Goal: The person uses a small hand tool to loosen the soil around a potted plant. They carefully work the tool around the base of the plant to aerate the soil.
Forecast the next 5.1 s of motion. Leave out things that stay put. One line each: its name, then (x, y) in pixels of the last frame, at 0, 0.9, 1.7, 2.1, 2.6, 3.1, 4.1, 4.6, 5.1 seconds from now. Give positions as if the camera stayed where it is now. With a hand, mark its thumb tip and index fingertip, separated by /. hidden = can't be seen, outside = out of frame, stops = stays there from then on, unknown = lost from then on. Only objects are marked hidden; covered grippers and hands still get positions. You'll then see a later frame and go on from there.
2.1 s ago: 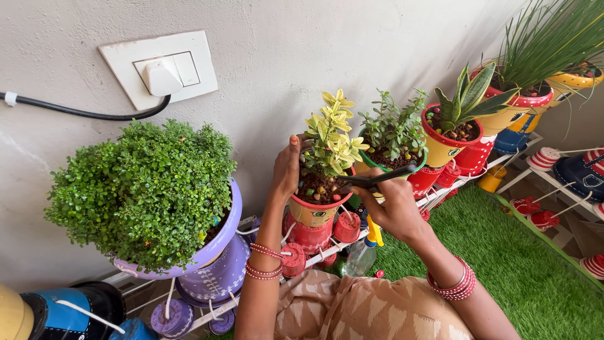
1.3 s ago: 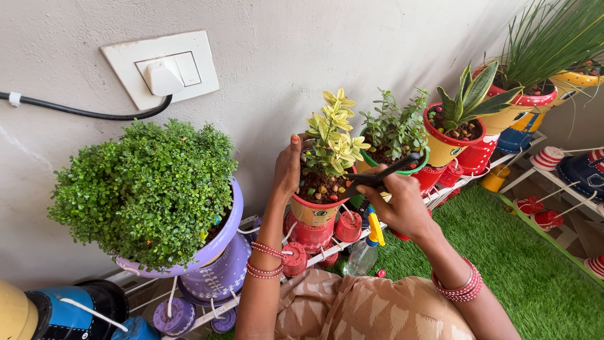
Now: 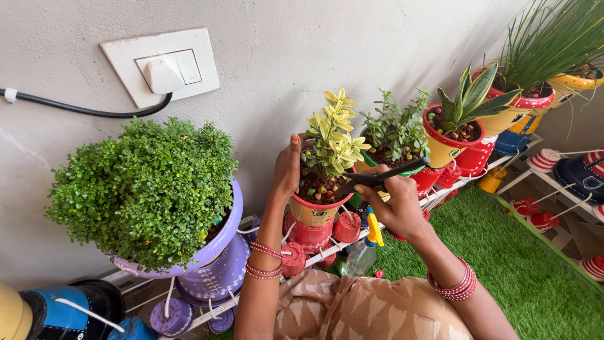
small black hand hoe: (375, 179) (366, 182) (340, 190) (372, 184) (369, 176) (372, 174) (374, 174) (379, 171) (354, 183)
right hand: (360, 187)/(362, 177) (346, 189)/(349, 180) (330, 198)/(327, 188) (360, 193)/(362, 183) (359, 183)/(362, 172) (360, 181)/(363, 168) (362, 181)/(363, 168) (367, 178)/(366, 167) (340, 188)/(342, 176)

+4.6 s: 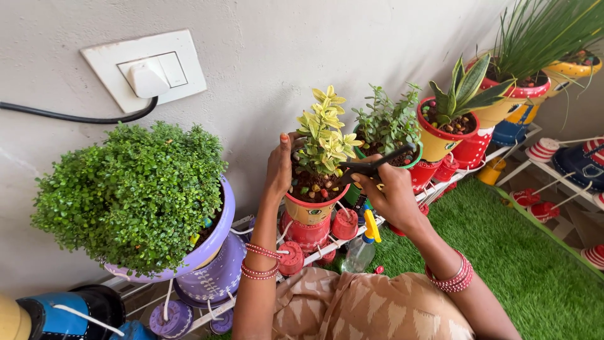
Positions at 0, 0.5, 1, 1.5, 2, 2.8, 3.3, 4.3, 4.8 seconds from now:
small black hand hoe: (370, 168) (345, 181) (342, 185) (330, 184) (327, 186) (328, 180) (329, 181) (307, 174) (317, 173)
left hand: (282, 138)/(301, 134) (283, 139)/(300, 134) (284, 138)/(303, 136) (286, 137)/(304, 138) (284, 138)/(303, 137) (286, 138)/(305, 138) (285, 139)/(306, 138) (267, 137)/(305, 134) (272, 138)/(305, 136)
right hand: (358, 175)/(357, 164) (331, 187)/(332, 174) (328, 189)/(325, 177) (320, 189)/(316, 177) (314, 191)/(310, 180) (317, 186)/(314, 174) (319, 184)/(313, 171) (301, 179)/(297, 169) (308, 179)/(307, 168)

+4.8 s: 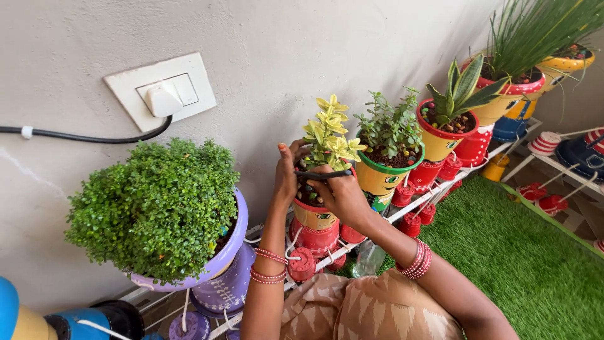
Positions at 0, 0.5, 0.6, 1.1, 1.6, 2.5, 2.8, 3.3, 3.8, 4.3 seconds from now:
small black hand hoe: (322, 177) (329, 178) (333, 178) (328, 182) (391, 165) (379, 147) (371, 147) (372, 145) stops
left hand: (278, 146)/(309, 143) (281, 147)/(310, 144) (283, 148)/(311, 144) (284, 147)/(309, 142) (288, 148)/(310, 143) (294, 146)/(299, 144) (293, 144)/(304, 159) (296, 145)/(304, 167) (294, 145)/(306, 165) (293, 146)/(312, 155)
right hand: (314, 183)/(312, 173) (321, 180)/(316, 168) (324, 181)/(320, 168) (319, 185)/(316, 175) (370, 171)/(374, 162) (361, 149)/(367, 141) (357, 152)/(360, 143) (355, 154)/(357, 140) (359, 149)/(358, 139) (363, 150)/(363, 139)

